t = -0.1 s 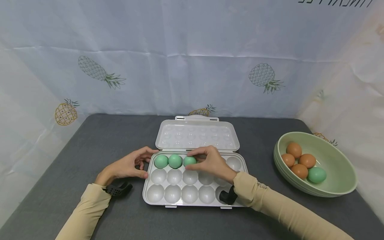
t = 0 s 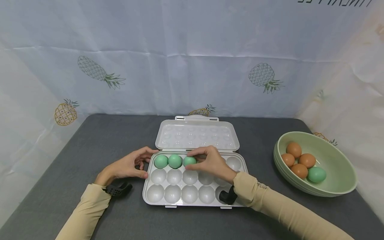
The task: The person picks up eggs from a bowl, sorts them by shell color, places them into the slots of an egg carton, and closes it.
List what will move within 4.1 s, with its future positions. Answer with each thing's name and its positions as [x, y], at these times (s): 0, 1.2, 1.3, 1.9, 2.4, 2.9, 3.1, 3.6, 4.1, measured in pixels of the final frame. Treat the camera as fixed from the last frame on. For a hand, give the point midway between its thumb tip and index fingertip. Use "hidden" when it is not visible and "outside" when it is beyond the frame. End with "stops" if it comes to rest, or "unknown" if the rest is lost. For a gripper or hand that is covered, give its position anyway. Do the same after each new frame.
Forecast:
right hand: [185, 164] [201, 149] [204, 148] [233, 141] [266, 141] [293, 145] [305, 150] [320, 160] [318, 163]

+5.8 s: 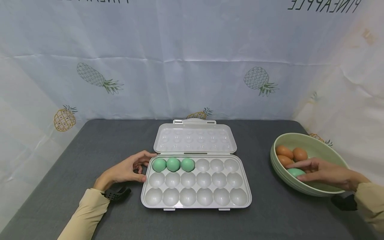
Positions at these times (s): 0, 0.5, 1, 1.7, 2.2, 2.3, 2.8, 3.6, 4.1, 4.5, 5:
mint green egg: [296, 174] [290, 165] [289, 154] [268, 147] [248, 144] [244, 144] [228, 145] [208, 148] [201, 150] [203, 158] [202, 164]
right hand: [295, 175] [289, 165] [290, 153] [268, 146] [247, 144] [243, 144] [227, 146] [206, 149] [197, 151] [198, 160] [199, 166]

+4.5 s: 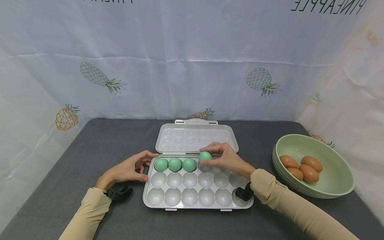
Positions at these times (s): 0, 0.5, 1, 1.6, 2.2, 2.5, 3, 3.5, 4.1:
right hand: [200, 160] [201, 166] [200, 169] [200, 168] [211, 150] [220, 145] [242, 137] [267, 138] [289, 148]

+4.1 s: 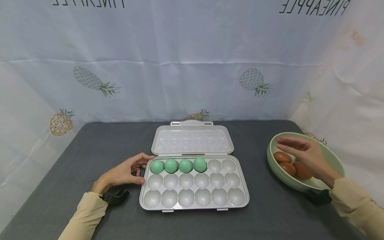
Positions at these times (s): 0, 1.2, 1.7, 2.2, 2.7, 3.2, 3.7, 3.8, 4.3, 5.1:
brown egg: [287, 169] [287, 169] [288, 171] [285, 164] [282, 156] [278, 149] [261, 145] [257, 145] [240, 144] [216, 144]
right hand: [282, 146] [289, 165] [287, 170] unknown

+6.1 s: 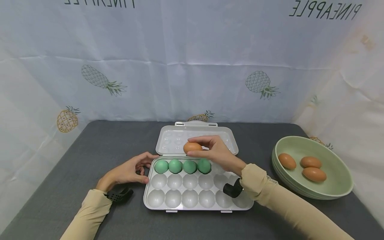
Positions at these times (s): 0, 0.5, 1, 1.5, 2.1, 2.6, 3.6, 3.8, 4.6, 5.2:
brown egg: [193, 149] [179, 151] [165, 164] [162, 175] [159, 181] stops
right hand: [187, 149] [174, 150] [159, 164] [155, 179] [152, 186] [152, 186] [178, 157] [191, 153] [223, 148] [252, 144]

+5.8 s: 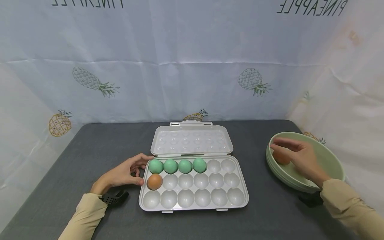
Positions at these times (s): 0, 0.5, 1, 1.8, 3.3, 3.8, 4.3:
brown egg: [281, 157] [281, 157] [278, 157] [279, 154] [228, 150] [208, 152] [190, 156]
right hand: [276, 145] [283, 153] [277, 155] [277, 151] [225, 148] [204, 152] [184, 156]

